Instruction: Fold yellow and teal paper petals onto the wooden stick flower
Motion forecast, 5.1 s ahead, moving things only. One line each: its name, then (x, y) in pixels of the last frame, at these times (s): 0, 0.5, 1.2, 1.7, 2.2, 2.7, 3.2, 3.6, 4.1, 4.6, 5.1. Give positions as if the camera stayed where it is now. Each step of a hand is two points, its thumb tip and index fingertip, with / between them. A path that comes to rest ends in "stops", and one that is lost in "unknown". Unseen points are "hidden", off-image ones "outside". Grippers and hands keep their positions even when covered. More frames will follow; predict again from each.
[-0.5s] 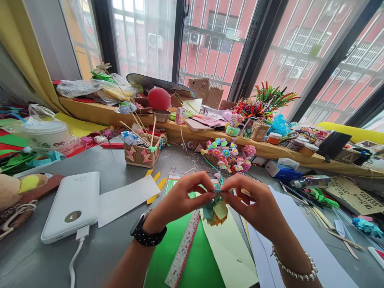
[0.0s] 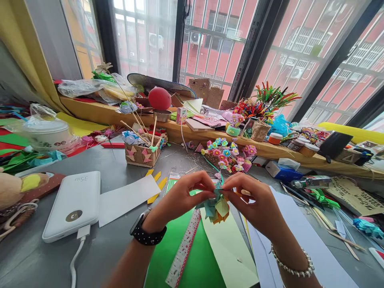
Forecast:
yellow and teal paper flower: (216, 206) (216, 203) (217, 198) (216, 191) (213, 193) (214, 191) (214, 193) (212, 191) (211, 194) (201, 196) (203, 200)
wooden stick: (246, 193) (245, 190) (243, 193) (248, 195) (245, 194) (244, 194) (246, 193) (241, 192) (242, 192) (242, 195) (233, 196)
left hand: (216, 194)/(215, 193) (215, 193)/(213, 193) (214, 188)/(215, 193) (211, 184)/(217, 188) (210, 186)/(211, 189) (210, 184)/(213, 185) (210, 186)/(212, 189) (210, 185)/(211, 187) (210, 185)/(212, 188) (212, 181)/(213, 181) (212, 183)/(210, 183)
right hand: (227, 193)/(224, 194) (225, 195)/(223, 192) (227, 193)/(226, 195) (229, 188)/(224, 191) (222, 190)/(220, 195) (222, 187)/(221, 192) (223, 187)/(219, 186) (221, 185)/(217, 186) (222, 184)/(217, 186) (220, 187)/(218, 187) (216, 186)/(207, 179)

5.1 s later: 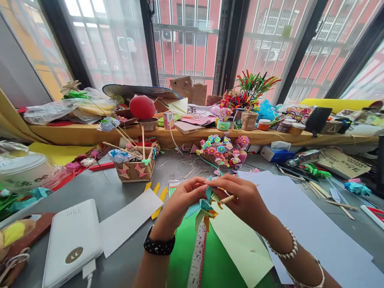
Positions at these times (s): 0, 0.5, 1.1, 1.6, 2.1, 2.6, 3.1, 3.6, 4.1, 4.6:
yellow and teal paper flower: (206, 207) (204, 209) (203, 208) (198, 205) (199, 201) (197, 199) (211, 176) (214, 168) stops
wooden stick: (235, 196) (238, 192) (239, 194) (236, 196) (235, 200) (239, 203) (241, 178) (246, 190) (241, 193) (242, 183)
left hand: (212, 188)/(210, 187) (213, 190)/(210, 190) (212, 190)/(208, 190) (209, 188)/(206, 188) (206, 183)/(203, 183) (202, 179)/(200, 180) (210, 186)/(208, 184) (213, 183)/(201, 168) (217, 181)/(205, 174) (216, 185)/(208, 175)
right hand: (216, 189)/(206, 185) (217, 195)/(212, 196) (216, 196)/(211, 198) (212, 194)/(204, 193) (211, 193)/(207, 195) (212, 197)/(206, 197) (219, 179)/(223, 183) (222, 182)/(218, 183) (225, 179)/(218, 178) (224, 178)/(220, 179)

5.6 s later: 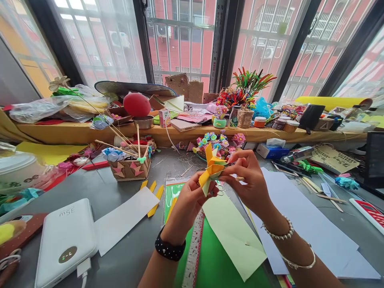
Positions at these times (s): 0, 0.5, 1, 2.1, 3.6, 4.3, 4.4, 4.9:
wooden stick: (239, 178) (237, 174) (237, 172) (239, 176) (237, 176) (252, 188) stops
left hand: (215, 183)/(213, 177) (215, 184)/(214, 183) (215, 183)/(213, 186) (215, 180)/(213, 173) (215, 182)/(210, 180) (211, 186)/(207, 182) stops
right hand: (222, 175)/(219, 176) (221, 172)/(221, 175) (223, 170)/(222, 174) (222, 172)/(220, 173) (220, 173)/(219, 173) (226, 180)/(219, 187) (228, 179)/(220, 185) (228, 178)/(223, 186)

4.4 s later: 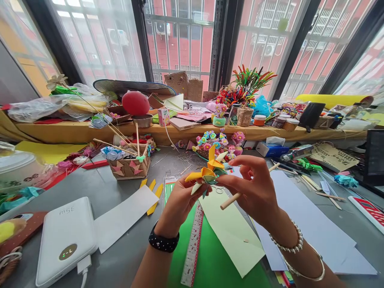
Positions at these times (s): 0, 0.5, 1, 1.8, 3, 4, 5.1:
wooden stick: (250, 186) (249, 184) (244, 182) (246, 180) (243, 182) (239, 194) (235, 187)
left hand: (210, 184)/(205, 180) (211, 185)/(206, 181) (212, 183)/(206, 181) (215, 187)/(206, 185) (208, 187)/(204, 169) (207, 192)/(206, 179) (205, 186)/(207, 173)
right hand: (226, 177)/(218, 183) (226, 176)/(221, 183) (223, 177)/(220, 178) (225, 174)/(222, 180) (220, 180)/(216, 168) (215, 185)/(211, 176) (214, 182)/(209, 172)

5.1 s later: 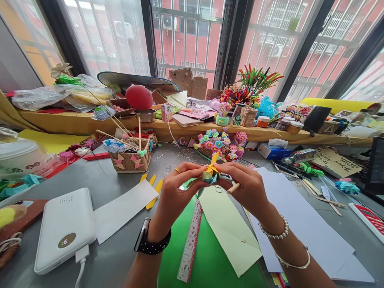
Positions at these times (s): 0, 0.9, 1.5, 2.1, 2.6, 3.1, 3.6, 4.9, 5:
yellow and teal paper flower: (211, 174) (208, 179) (207, 190) (209, 193) (206, 188) (204, 178) stops
wooden stick: (238, 186) (244, 172) (241, 173) (243, 173) (239, 173) (238, 184) (234, 179) (231, 179) (234, 180)
left hand: (207, 183)/(210, 170) (214, 194)/(210, 166) (216, 210)/(215, 183) (219, 215)/(216, 189) (218, 203)/(213, 184) (216, 187)/(210, 171) (215, 183)/(209, 169) stops
right hand: (216, 179)/(212, 170) (220, 174)/(217, 165) (220, 179)/(219, 179) (220, 180)/(221, 181) (220, 174)/(218, 173) (214, 183)/(206, 182) (211, 180)/(210, 177) (214, 178)/(213, 179) (211, 182)/(210, 176)

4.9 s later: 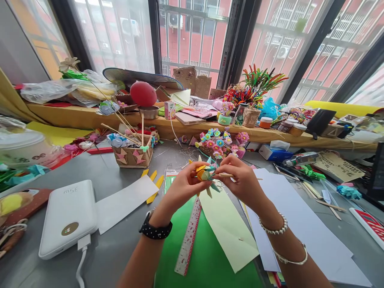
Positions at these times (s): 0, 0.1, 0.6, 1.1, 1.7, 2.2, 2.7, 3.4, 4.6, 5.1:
yellow and teal paper flower: (207, 173) (205, 173) (206, 174) (207, 174) (206, 174) (206, 175) (205, 175) (207, 173) (199, 165) (201, 167)
wooden stick: (231, 177) (235, 178) (230, 173) (228, 172) (229, 175) (234, 178) (234, 177) (240, 177) (232, 158) (228, 166)
left hand: (215, 184)/(211, 167) (215, 181)/(210, 165) (216, 182)/(212, 168) (216, 182)/(213, 169) (216, 180)/(213, 168) (215, 181)/(213, 169) (215, 181)/(211, 167) (215, 181)/(210, 167) (208, 175)/(192, 147) (209, 175)/(203, 158)
right hand: (215, 175)/(213, 176) (211, 179)/(210, 174) (211, 176)/(213, 177) (213, 174)/(213, 174) (211, 178)/(212, 176) (212, 178)/(212, 178) (214, 178)/(212, 175) (218, 174)/(218, 177) (233, 161)/(228, 169) (226, 167)/(228, 168)

